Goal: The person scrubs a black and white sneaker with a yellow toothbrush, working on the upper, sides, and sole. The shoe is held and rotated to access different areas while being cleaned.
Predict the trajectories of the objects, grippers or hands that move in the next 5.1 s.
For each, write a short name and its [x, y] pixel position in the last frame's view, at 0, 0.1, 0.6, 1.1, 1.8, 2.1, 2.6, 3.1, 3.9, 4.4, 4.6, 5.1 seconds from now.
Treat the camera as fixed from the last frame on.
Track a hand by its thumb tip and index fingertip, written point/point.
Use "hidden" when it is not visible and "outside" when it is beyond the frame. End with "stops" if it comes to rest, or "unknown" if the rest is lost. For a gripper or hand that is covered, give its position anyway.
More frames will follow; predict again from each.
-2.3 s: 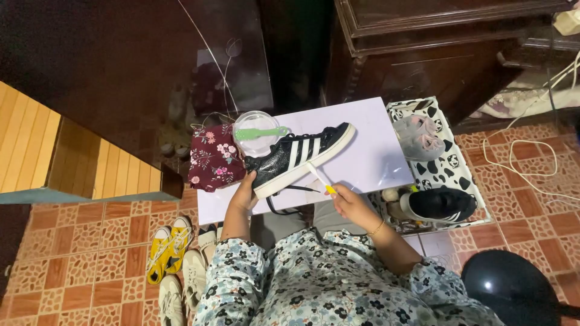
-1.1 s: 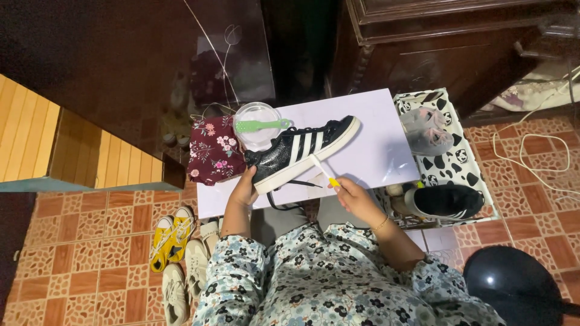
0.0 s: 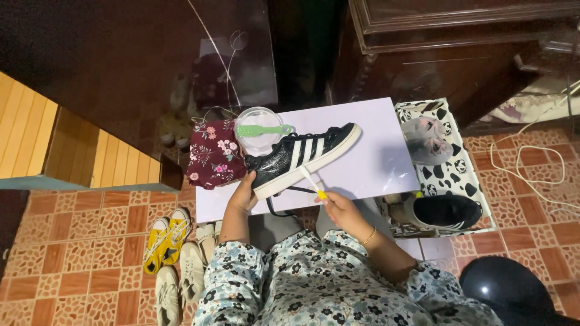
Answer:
black sneaker with white stripes: [301, 158] [304, 159] [305, 158] [301, 159] [309, 156] [313, 157] [308, 156] [307, 157] [310, 157] [314, 154] stops
yellow and white toothbrush: [320, 192] [317, 196] [311, 158] [284, 119] [303, 206] [326, 191] [329, 191] [334, 193] [296, 210] [306, 197] [303, 190] [287, 205]
left hand: [258, 170]/[262, 159] [259, 171]/[260, 158] [263, 173]/[262, 160] [265, 171]/[262, 159] [265, 170]/[266, 159] [264, 172]/[265, 162] [264, 169]/[267, 158] [262, 170]/[268, 160] [264, 172]/[269, 162] [265, 172]/[267, 160] stops
right hand: [326, 199]/[317, 199] [322, 204]/[312, 203] [322, 170]/[318, 156] [292, 121]/[291, 117] [306, 213]/[302, 201] [327, 196]/[321, 187] [331, 195]/[329, 186] [336, 197]/[337, 189] [301, 213]/[299, 205] [309, 200]/[307, 193] [306, 194]/[305, 189] [287, 207]/[286, 205]

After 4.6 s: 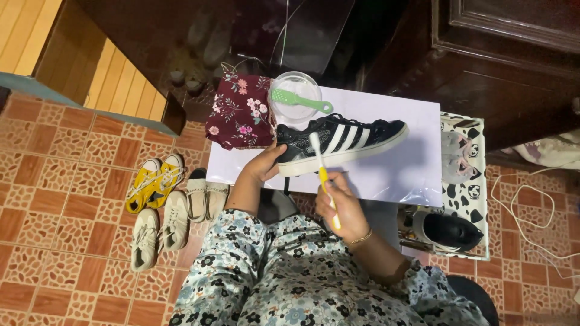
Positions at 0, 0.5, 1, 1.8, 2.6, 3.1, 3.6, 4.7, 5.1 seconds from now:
black sneaker with white stripes: [338, 143] [340, 145] [339, 148] [332, 154] [356, 152] [350, 163] stops
yellow and white toothbrush: [324, 178] [305, 189] [313, 195] [390, 183] [401, 176] [404, 173] [391, 175] [388, 183] [370, 182]
left hand: [286, 147]/[287, 132] [287, 148]/[288, 133] [290, 148]/[288, 129] [285, 158]/[285, 130] [313, 194]/[325, 167] [307, 180]/[319, 181] [303, 179]/[315, 175] [303, 179]/[313, 171] [304, 177]/[315, 170]
right hand: [326, 183]/[326, 178] [305, 192]/[304, 189] [314, 199]/[309, 194] [391, 185]/[383, 178] [398, 180]/[404, 161] [405, 176]/[407, 160] [390, 181]/[393, 164] [385, 184]/[391, 168] [369, 186]/[373, 170]

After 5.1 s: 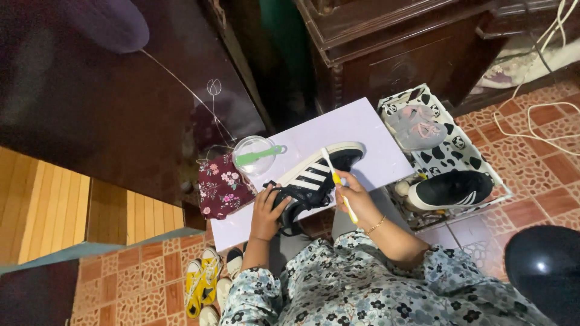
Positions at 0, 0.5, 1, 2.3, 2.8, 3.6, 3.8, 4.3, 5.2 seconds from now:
yellow and white toothbrush: [338, 183] [362, 171] [361, 166] [368, 167] [369, 170] [333, 179] [317, 189] [332, 172] [333, 170]
left hand: [288, 207]/[291, 197] [290, 204]/[292, 193] [290, 203]/[291, 193] [287, 201]/[292, 194] [286, 198]/[291, 191] [287, 198]/[291, 190] [287, 198]/[291, 190] [280, 194]/[272, 180] [295, 209]/[274, 180]
right hand: [338, 186]/[335, 172] [360, 171]/[360, 160] [359, 167]/[358, 156] [366, 166]/[369, 150] [368, 170]/[371, 154] [333, 184]/[329, 163] [317, 193]/[310, 175] [333, 175]/[327, 156] [333, 174]/[327, 155]

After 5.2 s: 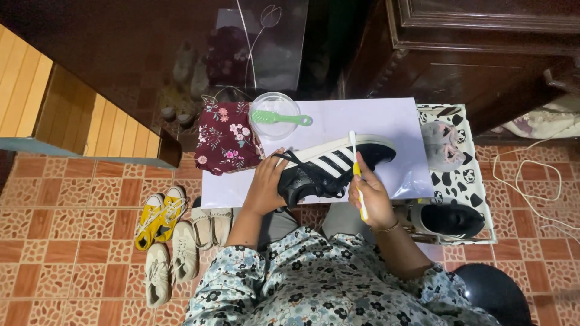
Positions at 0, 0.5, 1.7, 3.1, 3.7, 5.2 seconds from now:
yellow and white toothbrush: [358, 174] [357, 175] [295, 128] [345, 198] [349, 184] [360, 190]
left hand: [298, 196]/[287, 159] [303, 218]/[292, 161] [293, 180]/[296, 158] [300, 174]/[297, 161] [293, 175]/[289, 175] [290, 174]/[288, 177]
right hand: [358, 178]/[357, 155] [357, 179]/[356, 156] [299, 133]/[291, 124] [344, 202]/[338, 184] [349, 183]/[340, 174] [361, 193]/[352, 181]

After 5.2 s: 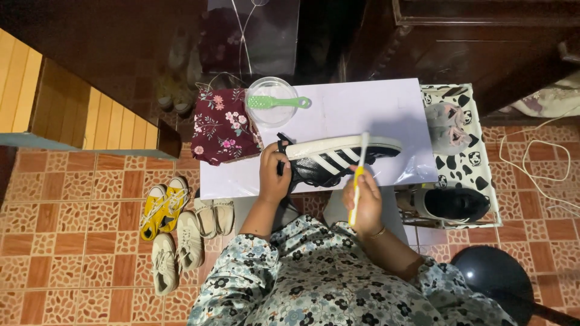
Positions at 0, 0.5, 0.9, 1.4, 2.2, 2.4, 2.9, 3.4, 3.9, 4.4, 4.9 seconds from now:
yellow and white toothbrush: [359, 176] [339, 186] [316, 201] [335, 181] [312, 177] [313, 173] [295, 173] [326, 193] [341, 185] [343, 198] [364, 182]
left hand: [287, 162]/[285, 164] [286, 162]/[285, 165] [286, 161]/[284, 164] [290, 165]/[284, 164] [280, 156]/[269, 156] [276, 158]/[272, 147] [269, 158]/[267, 160] [275, 156]/[271, 152] stops
right hand: [360, 178]/[351, 167] [340, 186]/[327, 180] [318, 200]/[305, 202] [344, 193]/[339, 174] [316, 187]/[305, 172] [317, 180]/[303, 163] [306, 183]/[290, 169] [333, 203]/[319, 188] [349, 198]/[337, 179] [348, 208]/[335, 192] [371, 192]/[362, 177]

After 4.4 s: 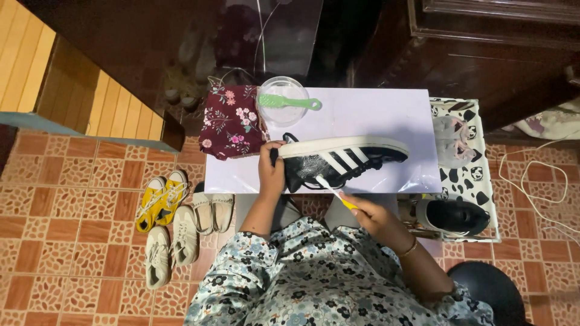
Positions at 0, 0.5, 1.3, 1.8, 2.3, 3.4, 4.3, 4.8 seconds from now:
black sneaker with white stripes: [340, 160] [339, 161] [338, 160] [339, 159] [339, 160] [349, 145] stops
yellow and white toothbrush: [346, 202] [369, 188] [377, 176] [312, 184] [322, 184] [407, 163] [337, 183] [324, 193]
left hand: [278, 159]/[280, 148] [279, 158]/[279, 148] [278, 158]/[278, 148] [289, 174]/[277, 155] [313, 200]/[291, 153] [310, 190]/[325, 154] [308, 153]/[308, 135] [303, 150]/[304, 135]
right hand: [351, 212]/[339, 195] [375, 198]/[367, 182] [380, 185]/[382, 165] [320, 196]/[309, 173] [329, 193]/[318, 174] [410, 174]/[405, 157] [346, 193]/[334, 178] [330, 197]/[315, 183]

